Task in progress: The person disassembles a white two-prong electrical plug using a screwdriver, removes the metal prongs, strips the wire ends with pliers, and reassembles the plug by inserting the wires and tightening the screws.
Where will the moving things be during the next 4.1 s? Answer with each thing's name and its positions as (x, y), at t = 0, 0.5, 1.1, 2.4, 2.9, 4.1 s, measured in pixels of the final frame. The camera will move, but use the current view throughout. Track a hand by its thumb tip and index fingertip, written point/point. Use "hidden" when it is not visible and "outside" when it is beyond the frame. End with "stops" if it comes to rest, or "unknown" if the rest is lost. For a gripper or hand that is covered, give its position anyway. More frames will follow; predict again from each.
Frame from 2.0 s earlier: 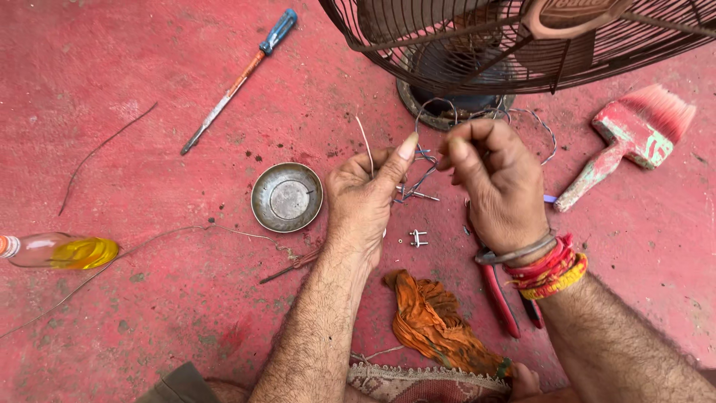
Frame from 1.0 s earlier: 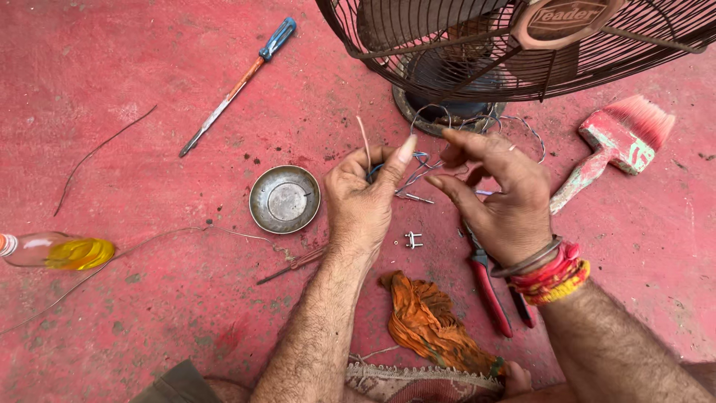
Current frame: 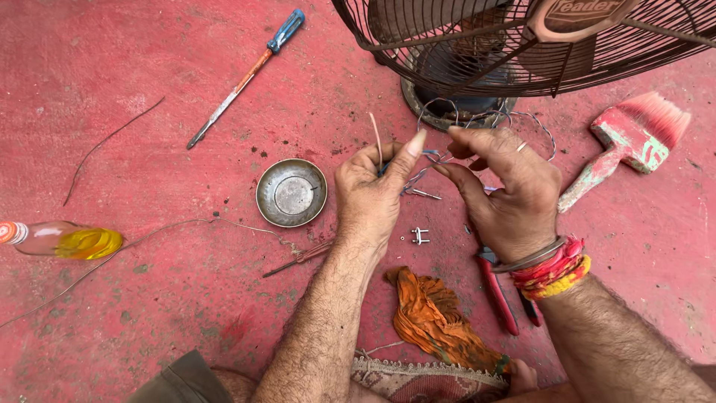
twisted blue and pink power cord: (432, 159) (438, 160) (439, 161) (436, 164) (450, 166) (455, 182)
left hand: (419, 143)/(415, 154) (429, 148)/(422, 166) (430, 148)/(425, 160) (432, 146)/(421, 166) (422, 144)/(436, 167) (402, 194)/(406, 189)
right hand: (446, 167)/(458, 131) (459, 157)/(452, 164) (449, 163)/(458, 150) (445, 164)/(458, 159) (468, 169)/(458, 140) (424, 231)/(442, 233)

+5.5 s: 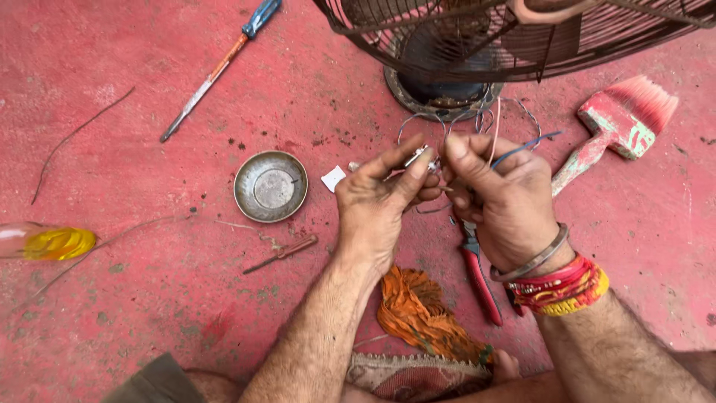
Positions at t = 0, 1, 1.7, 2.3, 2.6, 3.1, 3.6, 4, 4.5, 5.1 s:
twisted blue and pink power cord: (450, 125) (440, 137) (445, 136) (444, 134) (440, 138) stops
white plug insert with two metal prongs: (423, 159) (422, 172) (404, 164) (395, 156) (401, 156) (404, 159) (402, 160) (404, 164) (408, 164) (410, 165)
left hand: (424, 165)/(423, 140) (417, 163)/(416, 143) (393, 157)/(402, 136) (382, 154)/(394, 131) (387, 155)/(404, 133) (387, 157)/(413, 139) (381, 147)/(411, 145) (387, 153)/(415, 147) stops
right hand: (459, 145)/(449, 157) (439, 162)/(428, 164) (447, 162)/(443, 150) (442, 166)/(440, 158) (443, 165)/(447, 164) (430, 178)/(430, 172) stops

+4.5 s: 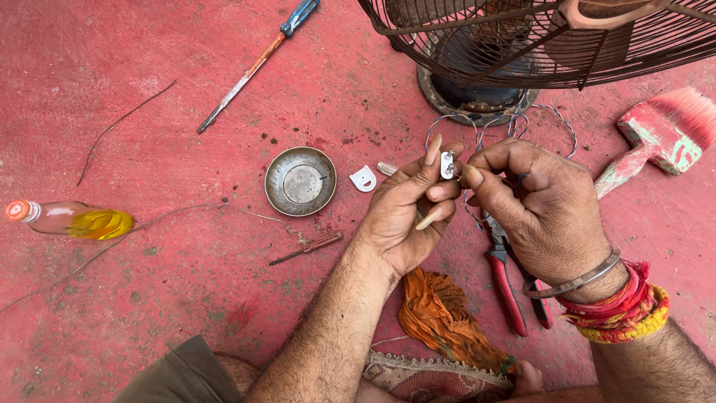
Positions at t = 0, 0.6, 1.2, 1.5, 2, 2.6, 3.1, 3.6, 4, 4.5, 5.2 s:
white plug insert with two metal prongs: (447, 165) (449, 166) (449, 167) (449, 167) (446, 165) (446, 162) (445, 164) (448, 162) (448, 158) (451, 159) (421, 149)
left hand: (429, 153)/(458, 149) (431, 153)/(459, 150) (431, 155)/(459, 151) (432, 155)/(459, 149) (430, 155)/(456, 146) (428, 151)/(454, 146) (427, 153)/(451, 147) (437, 156)/(446, 140) (433, 149)/(451, 144) (448, 163)/(454, 140) (418, 157)/(423, 133)
right hand: (475, 176)/(474, 173) (476, 179)/(473, 174) (475, 178)/(474, 174) (474, 178)/(474, 174) (469, 172)/(468, 170) (465, 171)/(467, 170) (457, 176)/(461, 168) (462, 176)/(462, 164) (469, 174)/(462, 159) (471, 173)/(481, 158) (429, 207)/(458, 163)

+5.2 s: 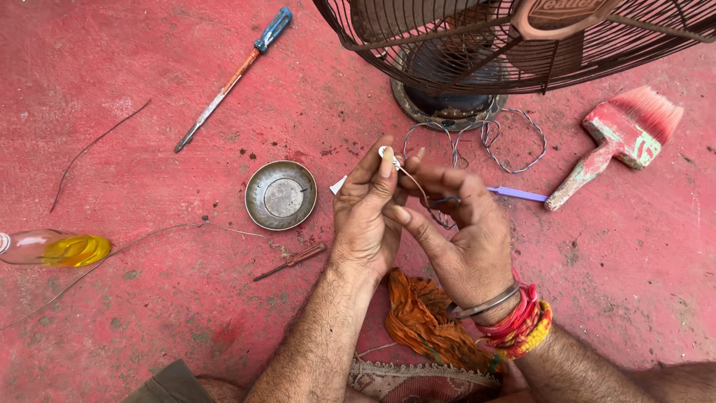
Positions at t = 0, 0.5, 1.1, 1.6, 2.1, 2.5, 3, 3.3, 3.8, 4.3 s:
twisted blue and pink power cord: (455, 149) (458, 155) (425, 193) (431, 143) (445, 164) (430, 169) (428, 169) (429, 170) (432, 169) (436, 171)
white plug insert with two metal prongs: (389, 157) (384, 156) (353, 131) (386, 157) (401, 158) (397, 159) (402, 162) (404, 163) (411, 166) (410, 172)
clear-handled tester screwdriver: hidden hidden hidden hidden (503, 206) (480, 215) (464, 221) (464, 223) (477, 215) (471, 216)
left hand: (387, 165)/(391, 140) (384, 165)/(387, 143) (352, 142)/(345, 116) (381, 168)/(383, 136) (399, 167)/(395, 137) (393, 166)/(389, 135) (400, 165)/(394, 138) (402, 165)/(397, 139) (412, 169)/(406, 142) (411, 172)/(406, 146)
right hand: (399, 215)/(424, 169) (392, 226)/(398, 190) (433, 178)/(435, 168) (418, 158)/(415, 150) (483, 205)/(506, 189) (460, 209)/(481, 204) (446, 221)/(463, 215) (447, 225)/(459, 223) (457, 216)/(471, 206) (450, 218)/(470, 203)

